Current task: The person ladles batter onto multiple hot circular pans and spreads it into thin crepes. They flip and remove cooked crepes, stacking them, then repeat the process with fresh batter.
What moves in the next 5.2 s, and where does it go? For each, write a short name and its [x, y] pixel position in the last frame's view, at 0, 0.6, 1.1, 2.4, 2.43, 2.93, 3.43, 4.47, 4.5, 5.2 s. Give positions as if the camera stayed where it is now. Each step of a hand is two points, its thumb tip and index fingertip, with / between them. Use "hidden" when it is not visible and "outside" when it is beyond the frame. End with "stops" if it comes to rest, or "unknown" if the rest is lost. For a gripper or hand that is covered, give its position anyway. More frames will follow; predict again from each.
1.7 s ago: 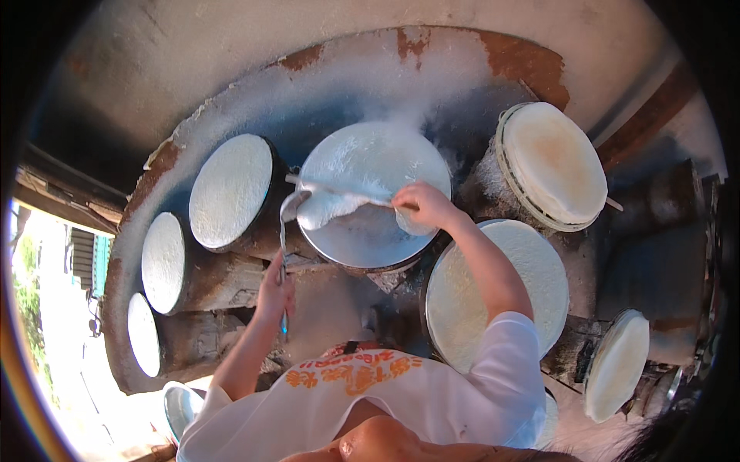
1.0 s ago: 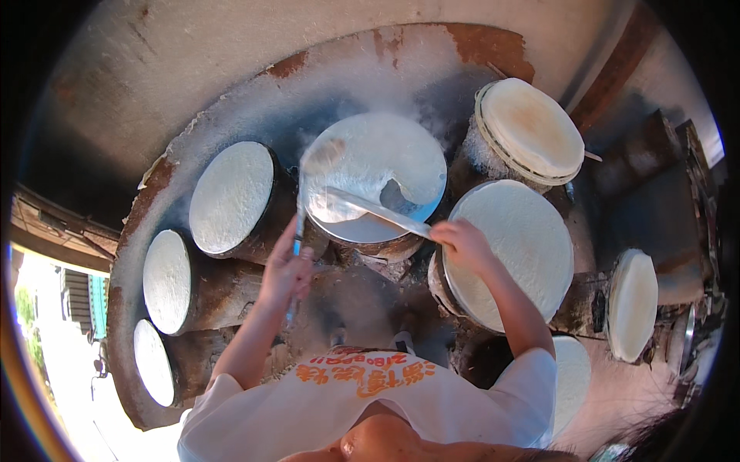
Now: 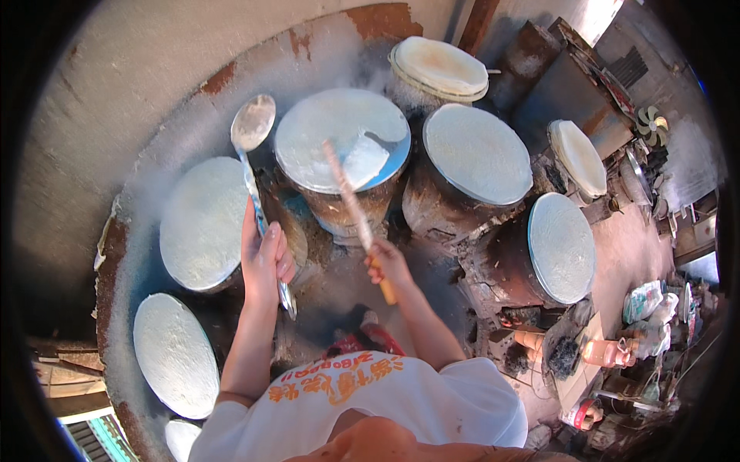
metal ladle: [254, 194] [344, 143] [355, 136] [296, 456] outside hidden hidden hidden hidden hidden
long flat wooden spreader: [356, 214] [402, 174] [398, 165] [332, 294] [322, 318] [235, 403] [365, 71] [500, 100] stops
left hand: [277, 225]/[256, 197] [359, 168]/[339, 145] [361, 141]/[353, 131] outside outside outside [398, 264]/[395, 254] [442, 111]/[439, 112] [446, 110]/[443, 111] [454, 111]/[449, 110]
right hand: [372, 243]/[369, 233] [419, 205]/[413, 198] [419, 196]/[418, 183] [392, 300]/[382, 290] [386, 321]/[374, 311] [328, 400]/[315, 391] [391, 116]/[380, 105] [520, 149]/[523, 147] stops

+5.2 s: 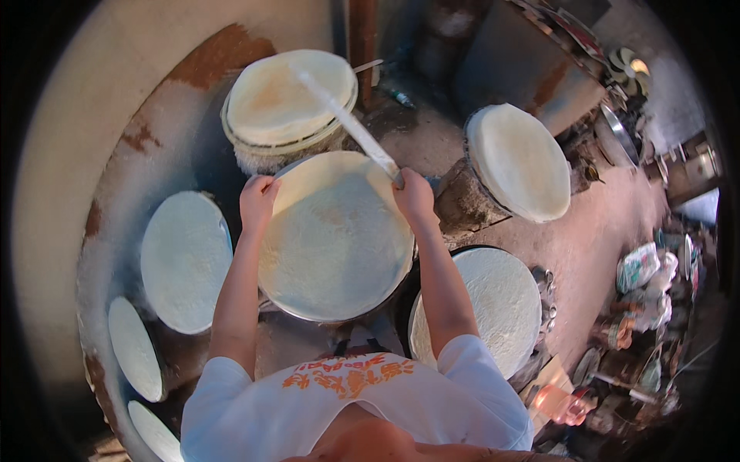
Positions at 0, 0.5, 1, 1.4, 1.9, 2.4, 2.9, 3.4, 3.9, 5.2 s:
long flat wooden spreader: [350, 124] [407, 131] [499, 225] [593, 272] [550, 272] [542, 260] [525, 360] [546, 337] [536, 302] [577, 263]
large thin round crepe: [335, 236] [328, 249] [344, 309] [470, 313] [465, 318] [461, 314] [443, 306] [454, 311] [448, 307] [461, 314]
left hand: [278, 182]/[274, 182] [240, 238]/[238, 234] [233, 306]/[228, 298] [489, 222]/[483, 219] [484, 246]/[484, 239] [472, 243]/[476, 232] [449, 236]/[444, 231] [465, 239]/[462, 236] [469, 240]/[474, 229] [495, 261]/[494, 251]
right hand: [398, 185]/[402, 183] [421, 219]/[428, 212] [463, 303]/[473, 304] [544, 326]/[545, 328] [524, 329]/[529, 326] [530, 316]/[533, 314] [522, 410]/[533, 403] [543, 382]/[552, 374] [544, 342]/[549, 333] [552, 321]/[550, 320]

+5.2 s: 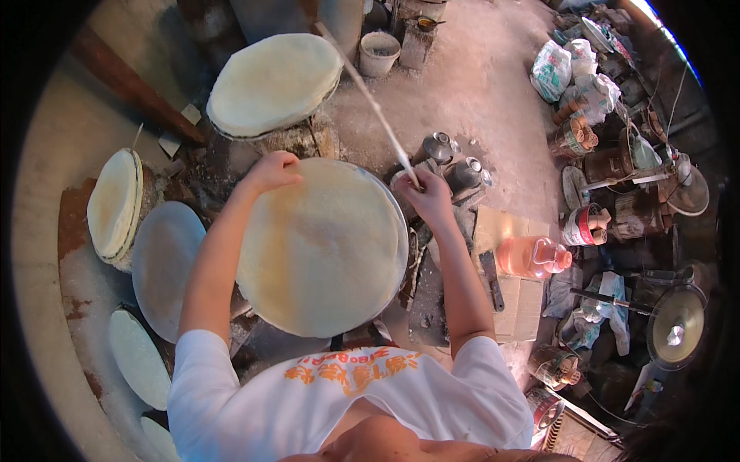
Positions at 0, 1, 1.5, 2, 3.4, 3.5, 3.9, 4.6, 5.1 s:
long flat wooden spreader: [373, 106] [542, 232] [193, 112] [344, 18] outside outside outside outside outside
large thin round crepe: [320, 247] [317, 375] [193, 272] [263, 72] hidden hidden hidden hidden hidden
large thin round crepe: hidden [316, 375] [203, 264] [268, 68] hidden hidden hidden hidden hidden
left hand: [298, 181]/[292, 173] [275, 419]/[273, 418] [136, 227]/[132, 227] [221, 116]/[221, 115] outside outside outside outside outside
right hand: [402, 183]/[405, 184] [424, 325]/[443, 318] [268, 194]/[280, 189] [330, 77]/[327, 75] outside outside outside outside outside

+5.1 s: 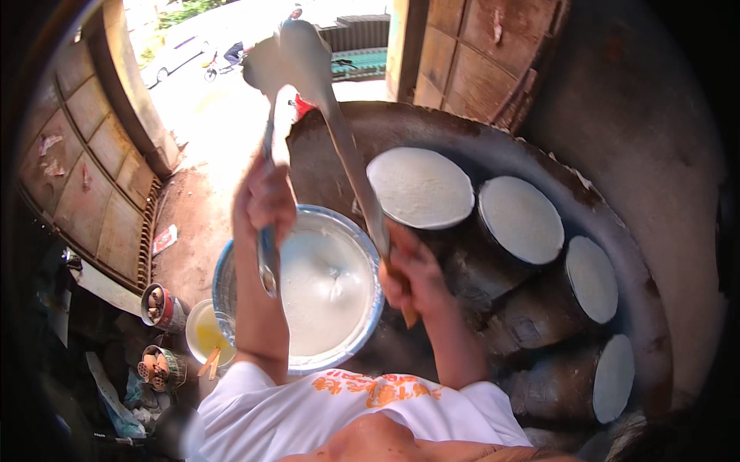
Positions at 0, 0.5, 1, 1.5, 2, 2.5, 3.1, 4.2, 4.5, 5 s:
metal ladle: [268, 150] [439, 236] [625, 432] outside outside outside [600, 454] [594, 442] [589, 449] [585, 450]
long flat wooden spreader: [361, 185] [460, 295] [567, 444] outside outside outside outside outside outside outside
left hand: [265, 158]/[257, 187] [435, 237]/[423, 243] [625, 428]/[620, 427] outside outside outside [597, 443]/[601, 451] [583, 445]/[592, 441] [578, 449]/[588, 447] [577, 453]/[583, 449]
right hand: [391, 254]/[377, 226] [457, 344]/[455, 326] [518, 461]/outside outside outside outside outside outside outside outside

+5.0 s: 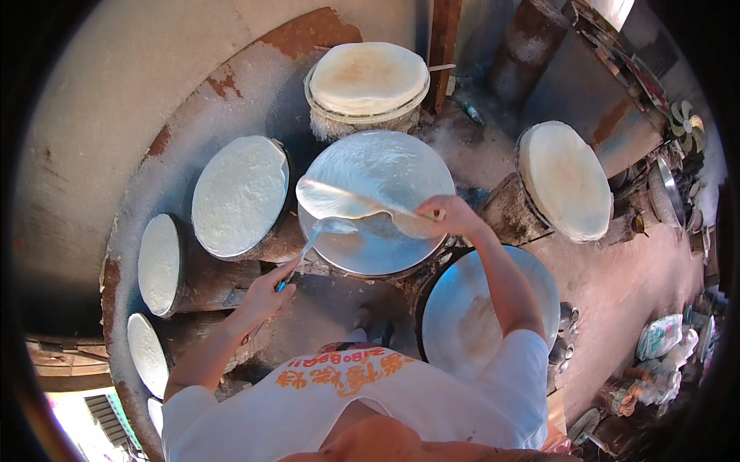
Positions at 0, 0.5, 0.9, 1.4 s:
metal ladle: [298, 258] [267, 241] [302, 264] [256, 232]
long flat wooden spreader: [370, 201] [368, 191] [383, 224] [346, 248]
left hand: [295, 288]/[298, 260] [268, 266]/[264, 239] [301, 291]/[301, 262] [255, 240]/[261, 215]
right hand: [422, 217]/[414, 205] [423, 216]/[410, 203] [448, 252]/[435, 237] [348, 284]/[353, 267]

